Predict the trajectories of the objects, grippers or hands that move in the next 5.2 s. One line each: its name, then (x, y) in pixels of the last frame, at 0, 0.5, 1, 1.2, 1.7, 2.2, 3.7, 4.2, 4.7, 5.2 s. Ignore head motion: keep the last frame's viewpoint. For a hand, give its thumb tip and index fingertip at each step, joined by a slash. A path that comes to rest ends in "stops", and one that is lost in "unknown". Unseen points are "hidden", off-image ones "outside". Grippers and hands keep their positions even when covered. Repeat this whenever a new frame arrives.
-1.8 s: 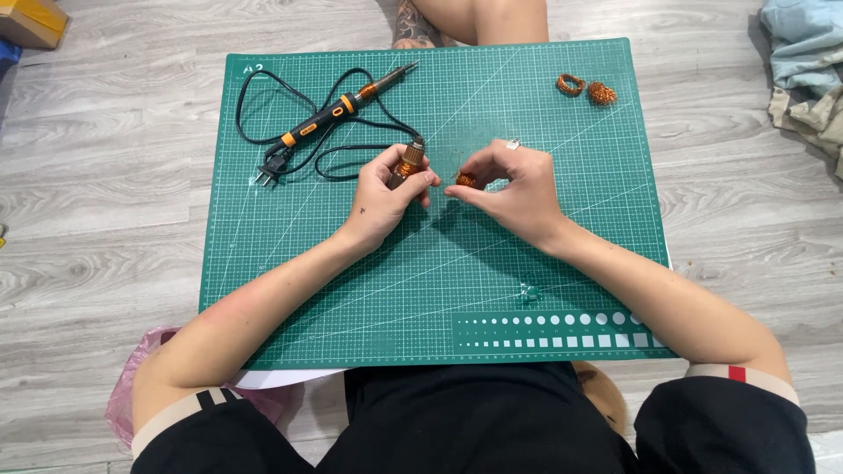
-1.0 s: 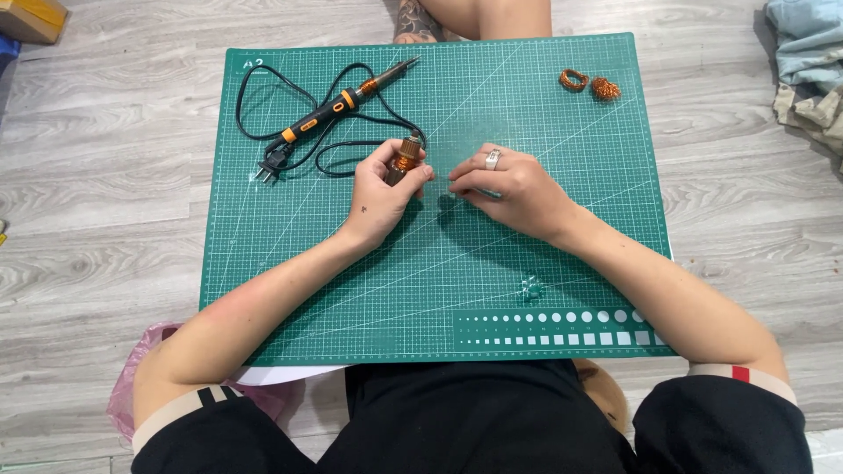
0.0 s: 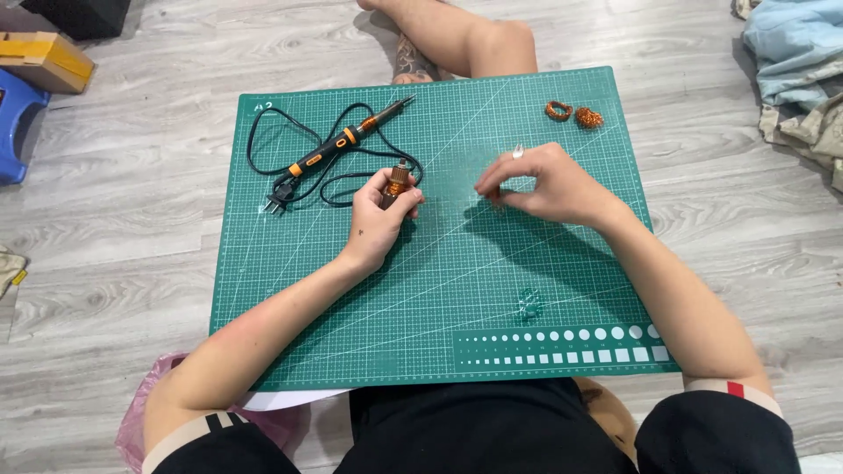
brown screwdriver wrapped with copper wire: (393, 191) (391, 190) (387, 191) (387, 189) (384, 188) (383, 189) (380, 190) (377, 192) (308, 181) (220, 142)
small copper wire coil: (493, 194) (508, 145) hidden hidden hidden hidden (509, 223) (511, 204) (519, 179) (529, 150)
left hand: (418, 193)/(415, 182) (416, 191)/(412, 179) (414, 190)/(409, 181) (414, 190)/(409, 180) (411, 187)/(406, 178) (410, 186)/(405, 177) (405, 187)/(401, 178) (401, 186)/(397, 179) (338, 157)/(331, 152) (223, 109)/(219, 112)
right hand: (495, 200)/(483, 195) (502, 167)/(509, 137) (536, 181)/(523, 193) (539, 185)/(537, 200) (520, 147)/(528, 139) (530, 117)/(554, 120) (519, 168)/(500, 169) (502, 215)/(509, 206) (509, 172)/(507, 174) (516, 162)/(516, 141)

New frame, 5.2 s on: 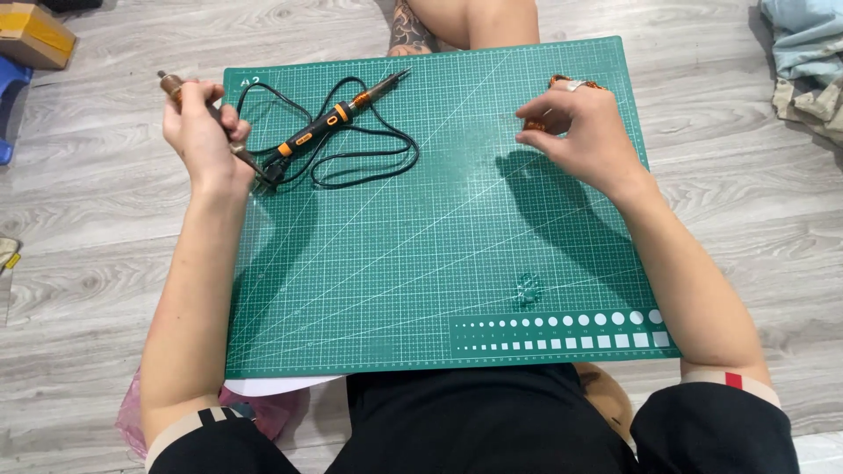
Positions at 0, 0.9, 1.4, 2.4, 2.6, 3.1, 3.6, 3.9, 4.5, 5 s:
brown screwdriver wrapped with copper wire: (204, 118) (206, 109) (362, 174) (399, 210) (406, 216) (396, 204) (394, 204) (404, 209) (389, 195) (390, 195)
small copper wire coil: (533, 125) (533, 123) (487, 164) hidden hidden hidden (465, 192) (471, 192) (469, 199) (467, 205)
left hand: (205, 82)/(201, 85) (203, 72)/(193, 72) (389, 165)/(384, 151) (430, 188)/(429, 193) (427, 197)/(432, 201) (428, 188)/(430, 189) (423, 193)/(432, 188) (432, 197)/(441, 196) (423, 187)/(424, 182) (422, 187)/(425, 183)
right hand: (520, 137)/(520, 114) (525, 132)/(517, 119) (479, 165)/(474, 159) (474, 180)/(472, 188) (476, 178)/(471, 190) (467, 193)/(467, 209) (465, 200)/(466, 204) (456, 194)/(457, 190) (459, 194)/(457, 204) (458, 214)/(454, 210)

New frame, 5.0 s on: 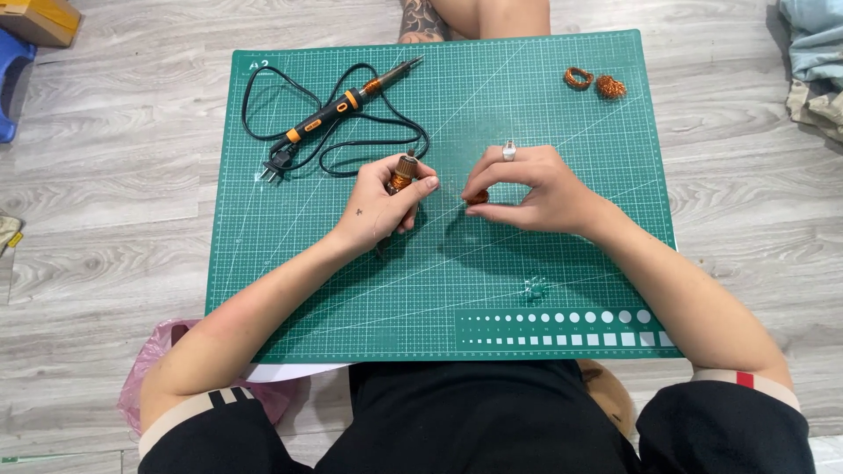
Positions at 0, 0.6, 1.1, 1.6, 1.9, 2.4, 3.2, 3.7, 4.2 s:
small copper wire coil: (477, 198) (487, 189) (488, 178) (487, 176) (488, 175) (493, 179) (492, 190) (493, 188) (509, 165)
right hand: (468, 206)/(463, 202) (475, 196)/(481, 188) (474, 189)/(468, 153) (475, 188)/(470, 167) (479, 179)/(478, 173) (477, 190)/(490, 175) (476, 204)/(494, 190) (474, 194)/(497, 189) (507, 170)/(508, 145)

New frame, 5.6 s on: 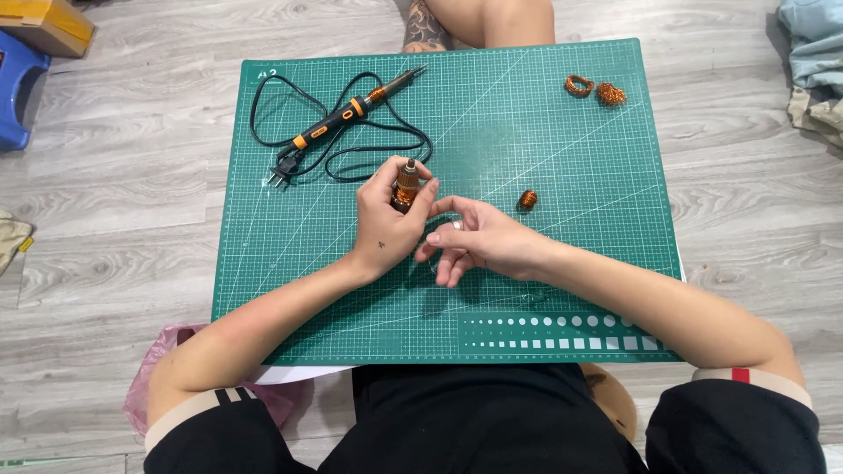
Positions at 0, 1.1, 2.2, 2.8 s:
brown screwdriver wrapped with copper wire: (403, 195) (447, 240) (443, 206) (460, 209)
left hand: (432, 177)/(432, 176) (472, 243)/(460, 231) (465, 215)/(463, 189) (469, 218)/(475, 196)
right hand: (434, 237)/(423, 214) (474, 193)/(465, 198) (488, 185)/(459, 189) (492, 184)/(474, 186)

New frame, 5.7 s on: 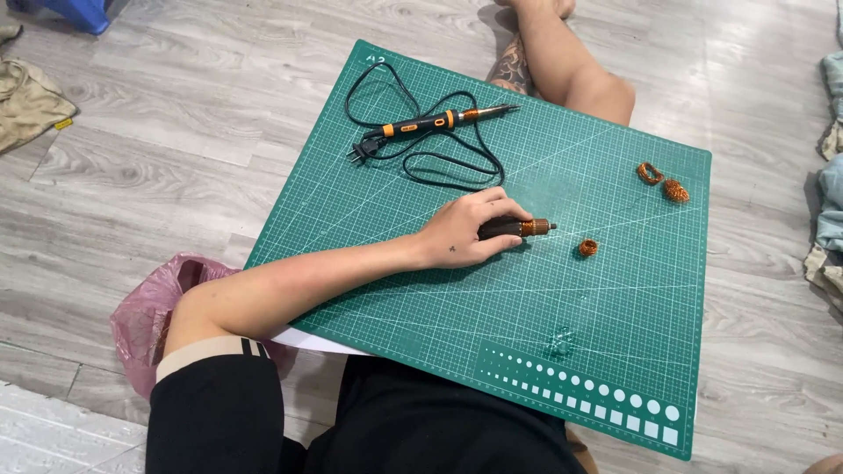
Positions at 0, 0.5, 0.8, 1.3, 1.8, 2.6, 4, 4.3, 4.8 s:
brown screwdriver wrapped with copper wire: (507, 229) (511, 230) (512, 229) (524, 227) (516, 218) (527, 252) (523, 249) (520, 234) (527, 244)
left hand: (517, 240)/(525, 221) (521, 241)/(529, 222) (521, 245)/(532, 224) (533, 240)/(547, 216) (530, 230)/(539, 208) (536, 265)/(550, 245) (530, 264)/(549, 232) (531, 246)/(543, 224) (538, 259)/(553, 239)

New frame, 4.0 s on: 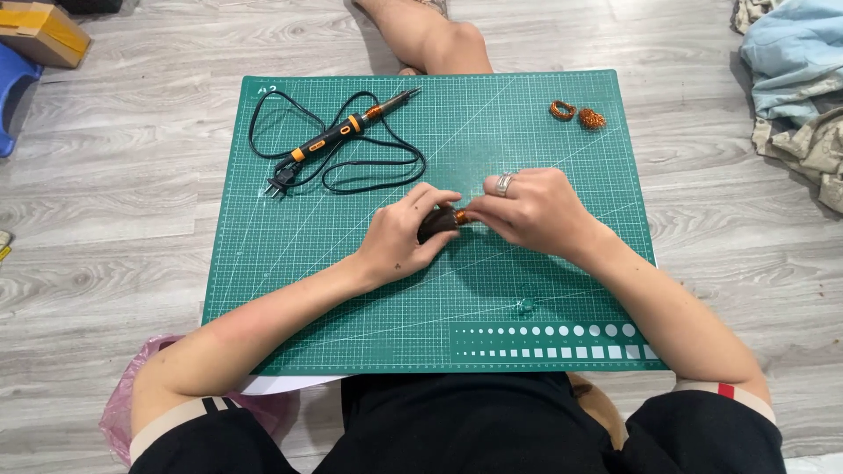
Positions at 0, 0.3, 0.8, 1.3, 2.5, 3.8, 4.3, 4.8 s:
brown screwdriver wrapped with copper wire: (441, 221) (433, 208) (441, 215) (439, 219) (435, 211) (449, 229) (431, 207) (444, 223)
left hand: (454, 232)/(458, 197) (449, 215)/(451, 190) (457, 226)/(463, 202) (451, 225)/(455, 193) (447, 217)/(449, 192) (456, 230)/(464, 210) (444, 214)/(445, 191) (457, 230)/(462, 209)
right hand: (471, 204)/(481, 206) (474, 212)/(482, 214) (488, 216)/(481, 215) (471, 215)/(480, 216) (475, 219)/(478, 221) (474, 196)/(485, 196) (471, 217)/(479, 221) (479, 204)/(487, 202)

